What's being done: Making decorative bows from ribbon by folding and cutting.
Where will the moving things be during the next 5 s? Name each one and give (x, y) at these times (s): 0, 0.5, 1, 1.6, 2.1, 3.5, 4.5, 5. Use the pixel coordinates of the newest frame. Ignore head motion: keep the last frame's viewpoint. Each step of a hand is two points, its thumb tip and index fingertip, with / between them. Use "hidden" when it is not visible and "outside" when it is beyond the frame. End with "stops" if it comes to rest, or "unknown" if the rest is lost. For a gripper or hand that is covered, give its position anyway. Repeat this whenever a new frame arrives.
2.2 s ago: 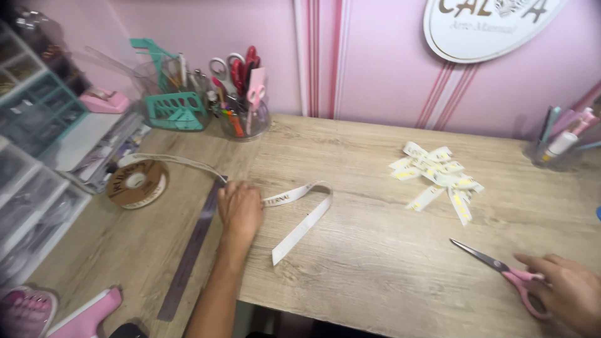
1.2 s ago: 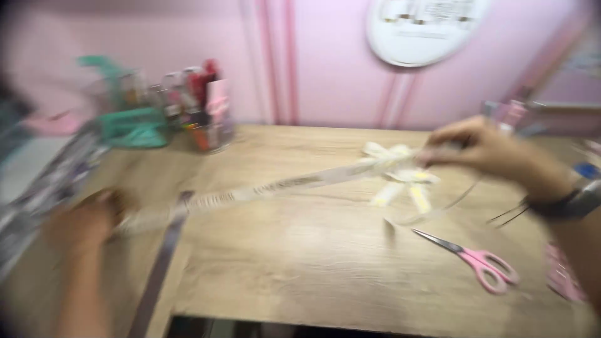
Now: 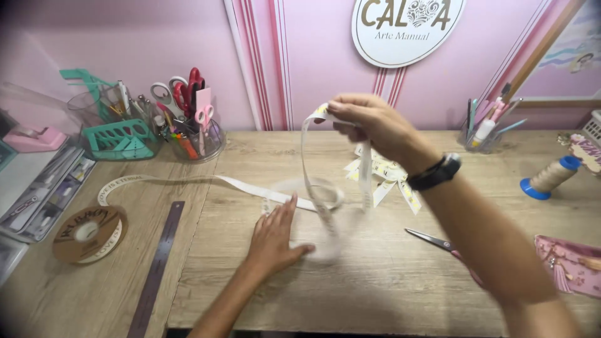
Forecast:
long white printed ribbon: (282, 197) (207, 174) (221, 183) (223, 183) (219, 184) (218, 178) stops
left hand: (315, 247)/(291, 195) (323, 161)/(316, 146) (336, 125)/(331, 117) (323, 140)/(343, 132) (345, 139)/(347, 140) (348, 121)/(342, 114) (347, 126)/(344, 112) (349, 121)/(339, 124)
right hand: (333, 105)/(323, 115) (354, 125)/(351, 101) (364, 117)/(350, 108) (383, 110)/(384, 113) (383, 115)/(371, 95) (353, 120)/(362, 105) (351, 118)/(355, 124) (351, 118)/(349, 120)

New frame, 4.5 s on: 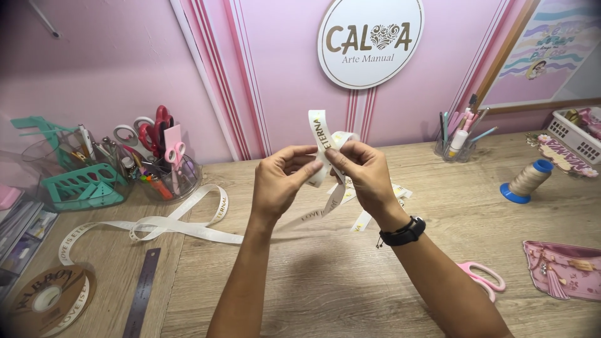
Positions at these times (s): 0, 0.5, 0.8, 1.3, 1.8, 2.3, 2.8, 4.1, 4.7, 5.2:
pink-handled scissors: (479, 277) (479, 277) (479, 277) (479, 277) (479, 277) (479, 277) (479, 277) (479, 277) (479, 277) (451, 267)
left hand: (322, 161)/(318, 147) (324, 156)/(314, 160) (333, 171)/(324, 155) (326, 168)/(321, 155) (332, 167)/(315, 145) (316, 169)/(302, 158) (315, 165)/(304, 151) (304, 162)/(298, 155) (299, 173)/(298, 165) (307, 188)/(305, 180)
right hand: (326, 152)/(331, 157) (326, 152)/(324, 153) (329, 153)/(329, 149) (329, 154)/(333, 154) (326, 158)/(331, 157) (340, 148)/(339, 145) (327, 158)/(332, 148) (303, 210)/(302, 200) (387, 223)/(382, 216) (458, 273)/(466, 268)

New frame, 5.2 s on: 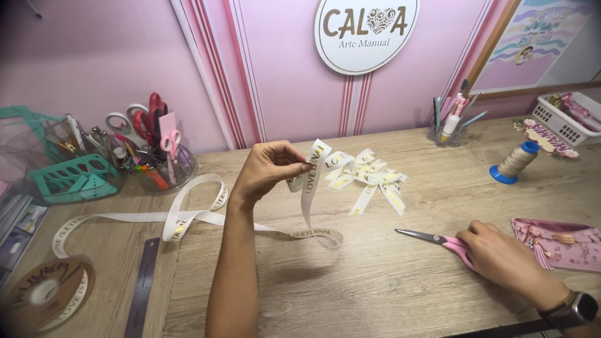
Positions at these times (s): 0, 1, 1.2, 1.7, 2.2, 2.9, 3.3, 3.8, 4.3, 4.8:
pink-handled scissors: (449, 243) (335, 228) (336, 225) (384, 240) stops
white printed ribbon bow: hidden hidden hidden (314, 169) (323, 157) (326, 152) (323, 148) (328, 147) (331, 144) (334, 144)
left hand: (309, 170)/(306, 162) (313, 179)/(311, 168) (311, 177)/(309, 167) (315, 166)/(314, 157) (324, 156)/(318, 144) (324, 157)/(321, 145) (320, 145)/(314, 140) (326, 149)/(322, 145) (330, 144)/(322, 139) (337, 144)/(328, 144)
right hand: (453, 250)/(460, 244) (351, 244)/(339, 216) (353, 238)/(342, 217) (402, 240)/(399, 234) (325, 150)/(323, 148) (323, 155)/(324, 148) (327, 152)/(325, 148) (330, 147)/(329, 147) (328, 149)/(328, 143) (332, 147)/(333, 143)

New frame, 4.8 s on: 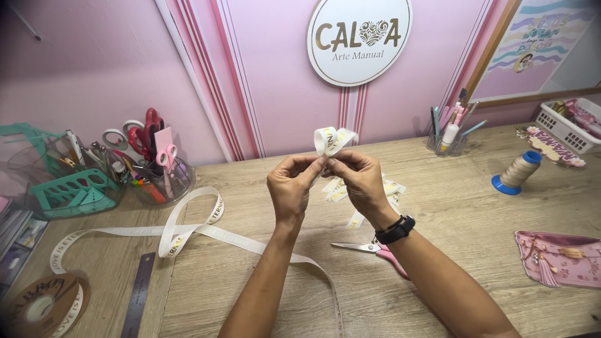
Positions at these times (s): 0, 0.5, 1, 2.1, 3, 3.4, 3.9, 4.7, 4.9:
white printed ribbon bow: (328, 156) (326, 160) (325, 161) (314, 179) (318, 181) (316, 182) (312, 173) (338, 187) (344, 187)
left hand: (330, 156)/(321, 157) (328, 164)/(321, 165) (327, 166)/(320, 167) (312, 183)/(307, 181) (318, 183)/(312, 181) (316, 186)/(309, 184) (312, 180)/(300, 181) (340, 181)/(331, 183) (346, 185)/(336, 186)
right hand: (326, 159)/(327, 155) (324, 163)/(328, 158) (325, 164)/(326, 157) (327, 167)/(328, 156) (320, 184)/(322, 187) (352, 170)/(350, 147) (368, 332)/(369, 307) (378, 211)/(372, 207) (359, 192)/(356, 192)

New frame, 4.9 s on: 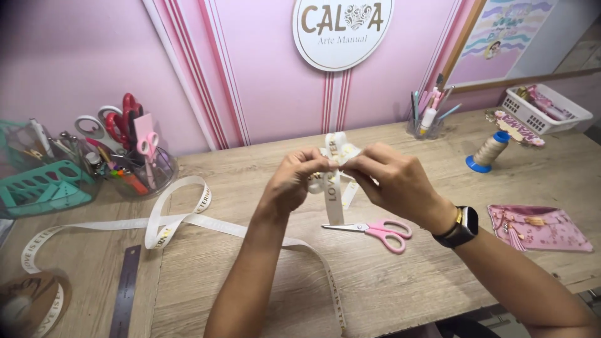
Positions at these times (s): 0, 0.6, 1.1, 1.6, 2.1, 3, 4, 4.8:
white printed ribbon bow: (334, 165) (347, 179) (347, 173) (350, 172) (344, 165) (355, 180) (357, 176) (387, 194)
left hand: (335, 164)/(326, 165) (351, 183)/(344, 179) (350, 168)/(338, 172) (351, 171)/(341, 172) (345, 161)/(334, 166) (362, 186)/(358, 181) (357, 178)/(355, 175) (367, 198)/(367, 196)
right hand: (349, 170)/(346, 169) (347, 156)/(357, 161) (367, 140)/(367, 143) (383, 128)/(382, 129) (374, 150)/(370, 152) (371, 167)/(370, 171) (365, 211)/(359, 203) (362, 198)/(366, 204)

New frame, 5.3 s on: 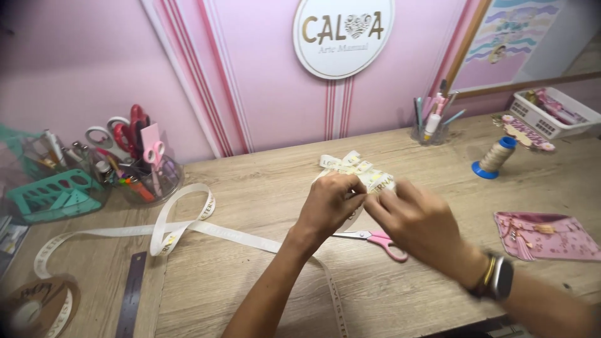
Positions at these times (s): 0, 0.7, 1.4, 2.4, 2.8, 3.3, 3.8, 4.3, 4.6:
white printed ribbon bow: (371, 191) (378, 194) (369, 190) (365, 186) (362, 231) (352, 271) (355, 281) (351, 275) (355, 273)
left hand: (364, 200)/(363, 196) (371, 200)/(376, 176) (362, 189)/(367, 182) (350, 184)/(349, 190) (352, 213)/(343, 208) (349, 258)/(339, 269) (360, 255)/(356, 262) (344, 256)/(346, 266) (355, 267)/(356, 274)
right hand: (382, 201)/(374, 201) (377, 187)/(372, 190) (375, 159)/(379, 170) (364, 192)/(365, 203) (368, 233)/(366, 230) (373, 289)/(349, 271) (366, 292)/(357, 285) (373, 295)/(367, 288) (366, 270)/(364, 273)

